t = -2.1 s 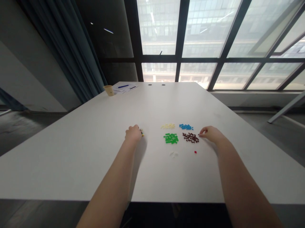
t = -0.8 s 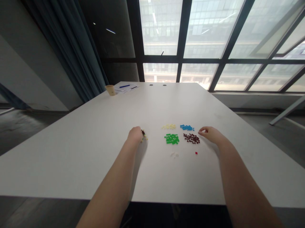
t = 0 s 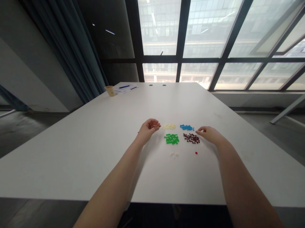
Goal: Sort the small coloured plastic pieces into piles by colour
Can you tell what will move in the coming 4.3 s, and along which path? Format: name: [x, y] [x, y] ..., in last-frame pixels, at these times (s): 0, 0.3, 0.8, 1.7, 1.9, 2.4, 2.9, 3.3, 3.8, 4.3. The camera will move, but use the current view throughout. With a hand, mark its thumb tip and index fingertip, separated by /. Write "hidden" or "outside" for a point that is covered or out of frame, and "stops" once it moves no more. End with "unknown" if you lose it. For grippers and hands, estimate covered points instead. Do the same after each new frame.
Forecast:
small brown plastic piece: hidden hidden hidden [169, 131] [171, 132] [188, 132] [190, 142] hidden hidden hidden
left hand: [160, 128]/[158, 124] [165, 130]/[164, 127] [140, 133]/[143, 129] [169, 131]/[167, 122] [171, 133]/[167, 122] [152, 129]/[153, 124] [145, 134]/[145, 131] [144, 134]/[144, 133] [141, 133]/[143, 132] [149, 129]/[151, 126]
right hand: [196, 132]/[198, 134] [195, 132]/[197, 134] [194, 132]/[196, 135] [179, 132]/[177, 128] [175, 134]/[171, 132] [189, 133]/[188, 134] [193, 144]/[192, 144] [191, 134]/[193, 135] stops

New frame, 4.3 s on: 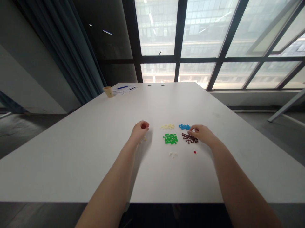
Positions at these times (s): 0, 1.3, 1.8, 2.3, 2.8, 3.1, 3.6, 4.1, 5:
small pale yellow plastic piece: hidden hidden hidden hidden hidden hidden [156, 129] [169, 132] [176, 130]
left hand: [148, 129]/[149, 126] [166, 130]/[164, 129] [142, 143]/[142, 140] [138, 139]/[141, 138] [140, 135]/[143, 135] [143, 133]/[145, 132] [158, 129]/[156, 127] [168, 133]/[169, 129] [139, 130]/[139, 129]
right hand: [188, 131]/[190, 134] [178, 130]/[175, 130] [195, 132]/[195, 132] [199, 133]/[194, 133] [196, 135]/[195, 134] [197, 131]/[195, 132] [194, 130]/[194, 131] [172, 134]/[170, 132] [177, 130]/[176, 130]

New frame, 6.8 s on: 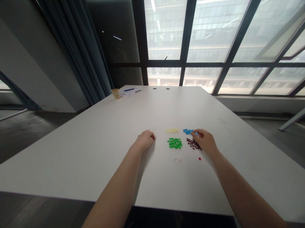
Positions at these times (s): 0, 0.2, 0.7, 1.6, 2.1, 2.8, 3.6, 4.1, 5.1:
small cream plastic piece: hidden hidden [169, 137] [176, 142] [207, 131] stops
small green plastic piece: hidden hidden hidden hidden hidden hidden [159, 133] [172, 138] [181, 147]
left hand: [152, 141]/[154, 141] [152, 142]/[154, 142] [168, 136]/[168, 138] [177, 144]/[176, 145] [157, 134]/[155, 134] [148, 140]/[148, 138] [159, 132]/[158, 132] [173, 136]/[171, 135] [160, 130]/[158, 129]
right hand: [192, 134]/[192, 135] [189, 136]/[188, 137] [188, 136]/[186, 137] [177, 144]/[175, 143] [206, 130]/[206, 130] [208, 131]/[208, 131] [197, 131]/[194, 130] [189, 136]/[185, 135] [183, 147]/[180, 147]

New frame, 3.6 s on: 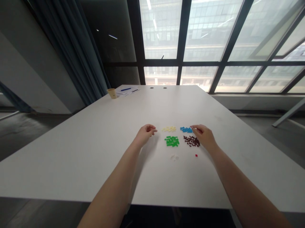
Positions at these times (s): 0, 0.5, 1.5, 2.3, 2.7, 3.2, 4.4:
small green plastic piece: [155, 132] [169, 136] [178, 145] [178, 145] hidden hidden hidden
left hand: [155, 131]/[155, 130] [169, 134]/[167, 133] [156, 128]/[155, 128] [151, 131]/[152, 132] [149, 131]/[150, 132] unknown
right hand: [193, 128]/[190, 128] [185, 133]/[182, 132] [179, 145]/[177, 145] [179, 144]/[178, 146] [181, 143]/[179, 145] [182, 144]/[180, 146] [181, 139]/[179, 141]

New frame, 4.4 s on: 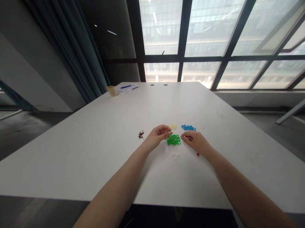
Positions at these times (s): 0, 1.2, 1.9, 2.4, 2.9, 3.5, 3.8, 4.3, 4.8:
left hand: [172, 134]/[170, 131] [176, 141]/[176, 134] [174, 137]/[171, 131] [165, 131]/[163, 125] [141, 128]/[144, 128] [141, 131]/[144, 130] [142, 131]/[144, 131] [142, 129]/[142, 130] [142, 129]/[143, 129]
right hand: [183, 137]/[181, 139] [176, 141]/[174, 141] [189, 130]/[187, 131] [206, 128]/[205, 128] [207, 128]/[205, 127] [207, 129]/[204, 128] [208, 129]/[204, 128] [206, 130]/[204, 132] [207, 133]/[204, 131]

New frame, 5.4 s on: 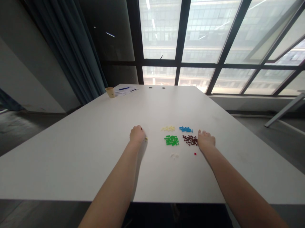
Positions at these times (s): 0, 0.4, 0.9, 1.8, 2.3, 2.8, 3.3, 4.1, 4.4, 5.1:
small dark plastic piece: hidden hidden [154, 130] [176, 136] [176, 137] [203, 133] [206, 140] stops
left hand: [142, 130]/[142, 131] [144, 128]/[145, 129] [152, 129]/[153, 129] [177, 138]/[174, 134] [178, 139]/[174, 135] [163, 130]/[161, 130] [152, 126]/[152, 127] [143, 131]/[143, 132] [152, 126]/[153, 126] [171, 137]/[174, 134]
right hand: [203, 135]/[200, 131] [210, 132]/[208, 130] [203, 130]/[202, 130] [182, 136]/[178, 134] [178, 139]/[175, 138] [203, 133]/[203, 133] [208, 138]/[207, 138] [198, 130]/[206, 137] [196, 129]/[202, 136] [178, 138]/[177, 136]

